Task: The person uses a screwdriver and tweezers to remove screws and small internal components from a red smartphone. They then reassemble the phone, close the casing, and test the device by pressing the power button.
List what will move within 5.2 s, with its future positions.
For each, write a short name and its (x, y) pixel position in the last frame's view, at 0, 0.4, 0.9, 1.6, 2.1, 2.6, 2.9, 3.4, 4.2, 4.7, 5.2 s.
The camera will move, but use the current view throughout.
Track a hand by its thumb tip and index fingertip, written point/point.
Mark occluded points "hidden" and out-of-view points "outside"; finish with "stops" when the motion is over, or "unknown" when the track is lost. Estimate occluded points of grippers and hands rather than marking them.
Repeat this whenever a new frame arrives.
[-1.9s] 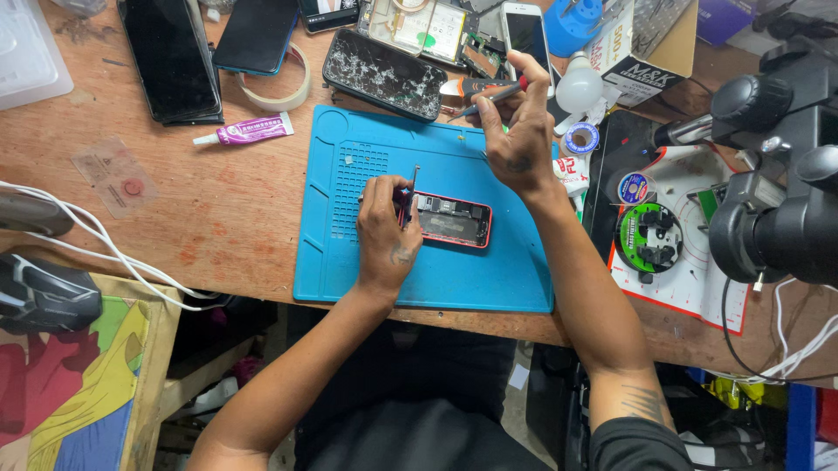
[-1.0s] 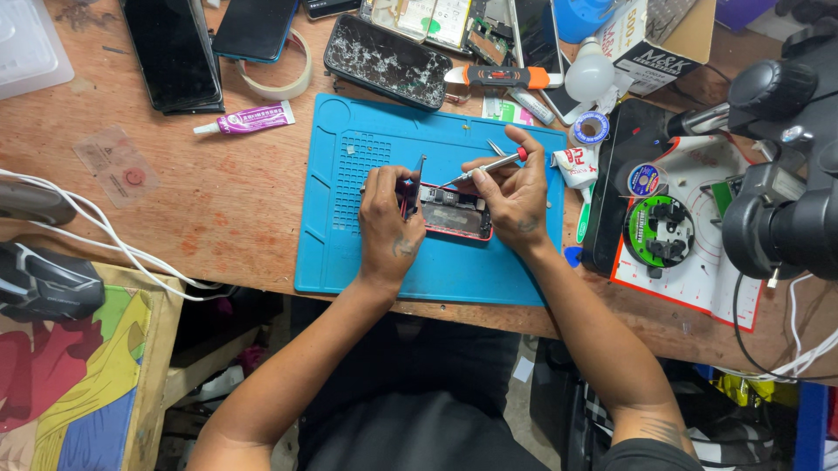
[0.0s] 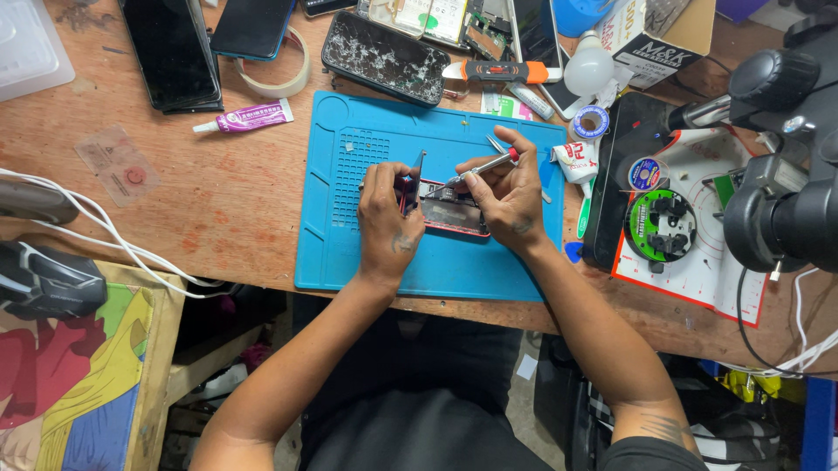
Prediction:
red-capped precision screwdriver: (479, 169) (482, 169) (482, 169) (481, 170) (479, 173) (442, 191) (447, 178) (445, 186) (441, 197) (501, 94) (516, 95)
left hand: (425, 193)/(412, 173) (422, 194)/(411, 174) (426, 195)/(412, 174) (424, 197)/(412, 175) (420, 200)/(413, 175) (427, 196)/(410, 174) (419, 202)/(410, 177) (414, 206)/(409, 175) (419, 204)/(410, 175) (412, 210)/(410, 176) (410, 206)/(411, 176)
right hand: (469, 178)/(496, 132) (472, 178)/(498, 131) (472, 179)/(497, 133) (471, 180)/(496, 134) (468, 183)/(497, 136) (447, 201)/(440, 160) (428, 188)/(440, 138) (443, 190)/(435, 157) (433, 213)/(446, 165) (492, 100)/(526, 46) (499, 100)/(543, 53)

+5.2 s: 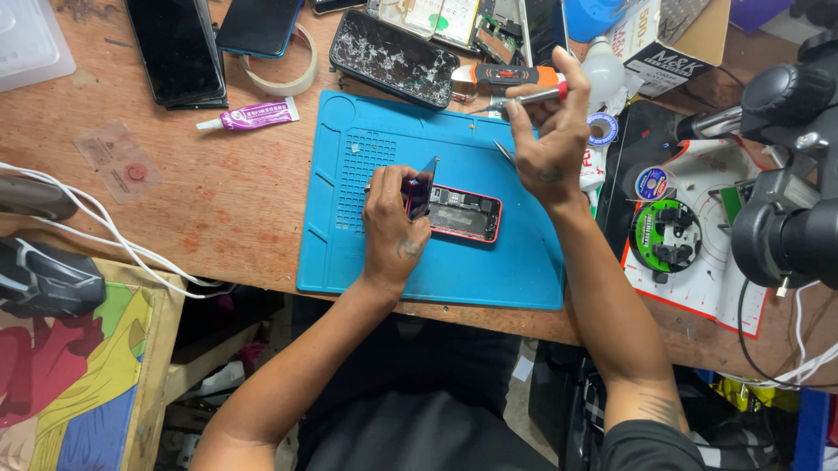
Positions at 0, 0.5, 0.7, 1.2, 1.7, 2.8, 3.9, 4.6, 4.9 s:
red-capped precision screwdriver: (528, 98) (485, 156) stops
left hand: (417, 209)/(418, 179) (423, 193)/(415, 177) (422, 195)/(415, 177) (430, 195)/(417, 176) (427, 203)/(417, 177) (424, 206)/(416, 177) (420, 209)/(415, 178) (430, 209)/(415, 179) (432, 209)/(415, 179)
right hand: (510, 104)/(557, 56) (479, 162)/(504, 121) (476, 165)/(500, 125) (473, 167)/(495, 127) (471, 167)/(493, 128) stops

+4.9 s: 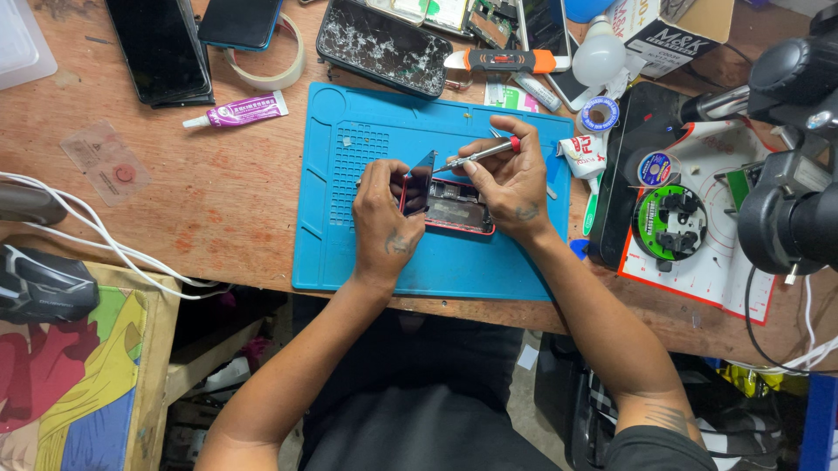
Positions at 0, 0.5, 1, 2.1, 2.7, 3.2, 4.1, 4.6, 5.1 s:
red-capped precision screwdriver: (481, 154) (480, 157) (476, 161) (499, 133) (482, 168) (491, 147) (507, 108) (510, 118) (518, 122)
right hand: (467, 167)/(491, 122) (463, 171)/(489, 125) (457, 175)/(483, 125) (487, 140)/(514, 116) (489, 183)/(482, 160) (483, 179)/(456, 141) (503, 116)/(507, 98) (509, 128)/(512, 113) (507, 129)/(509, 109)

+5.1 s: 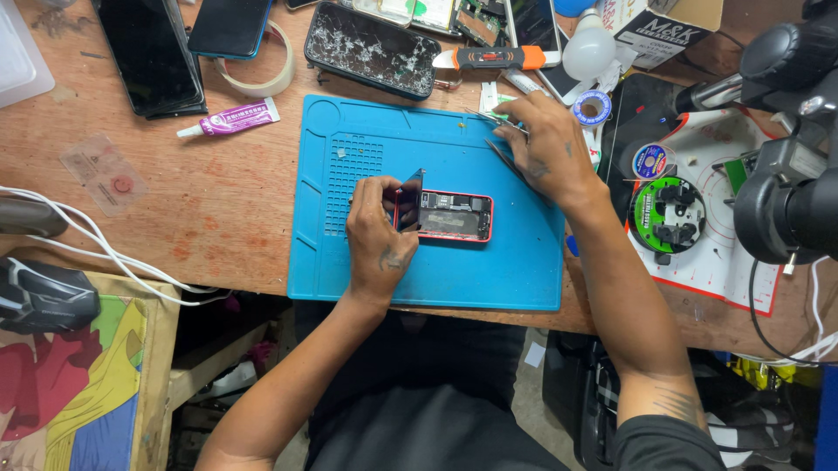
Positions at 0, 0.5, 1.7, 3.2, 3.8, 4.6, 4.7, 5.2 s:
red-capped precision screwdriver: (509, 126) (510, 127) (492, 205) stops
left hand: (431, 215)/(404, 191) (423, 217)/(403, 191) (414, 206)/(403, 193) (413, 221)/(403, 193) stops
right hand: (499, 132)/(500, 112) (496, 134)/(496, 119) (467, 215)/(463, 204) (468, 208)/(466, 200) (465, 203)/(466, 197) (465, 210)/(465, 199) stops

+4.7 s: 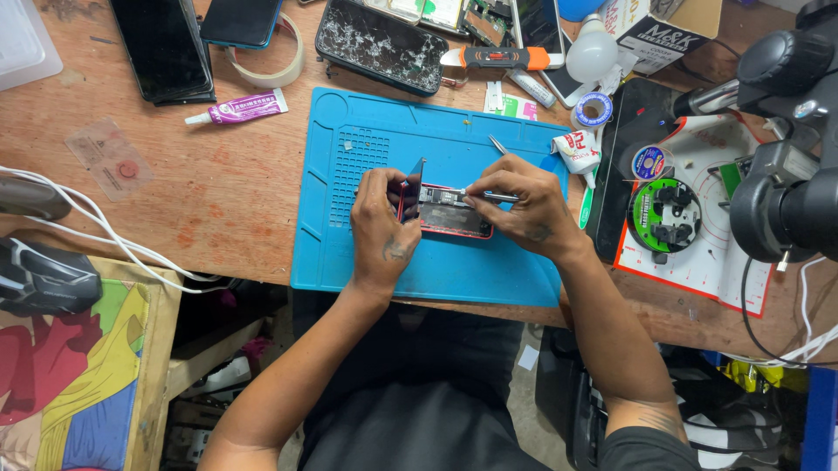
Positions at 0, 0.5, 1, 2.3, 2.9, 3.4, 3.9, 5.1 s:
red-capped precision screwdriver: (495, 198) (495, 198) (493, 198) (494, 209) (494, 208) (494, 209) (493, 208) (497, 216)
right hand: (469, 204)/(468, 190) (470, 203)/(468, 192) (469, 204)/(468, 192) (473, 213)/(477, 204) (473, 212)/(475, 203) (474, 206)/(476, 198) (475, 210)/(475, 200) (475, 216)/(475, 212)

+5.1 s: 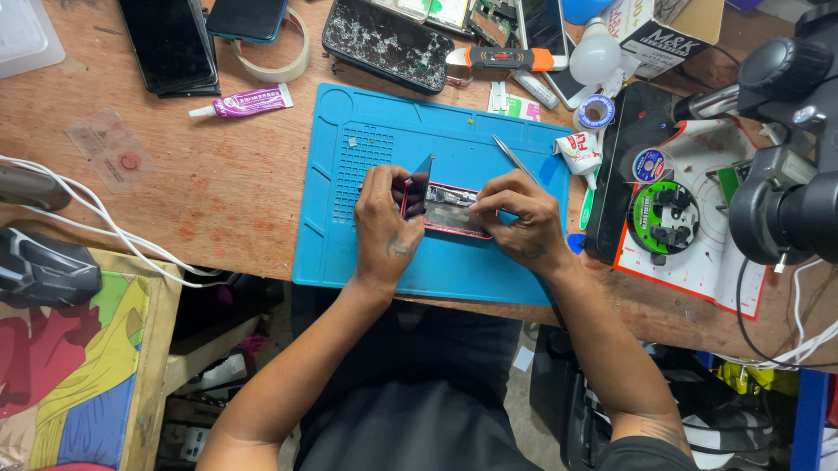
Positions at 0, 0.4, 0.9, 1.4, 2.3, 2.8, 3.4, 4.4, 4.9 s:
right hand: (476, 213)/(475, 209) (477, 214)/(475, 212) (476, 216)/(477, 215) (477, 206)/(480, 198) (476, 200)/(479, 195) stops

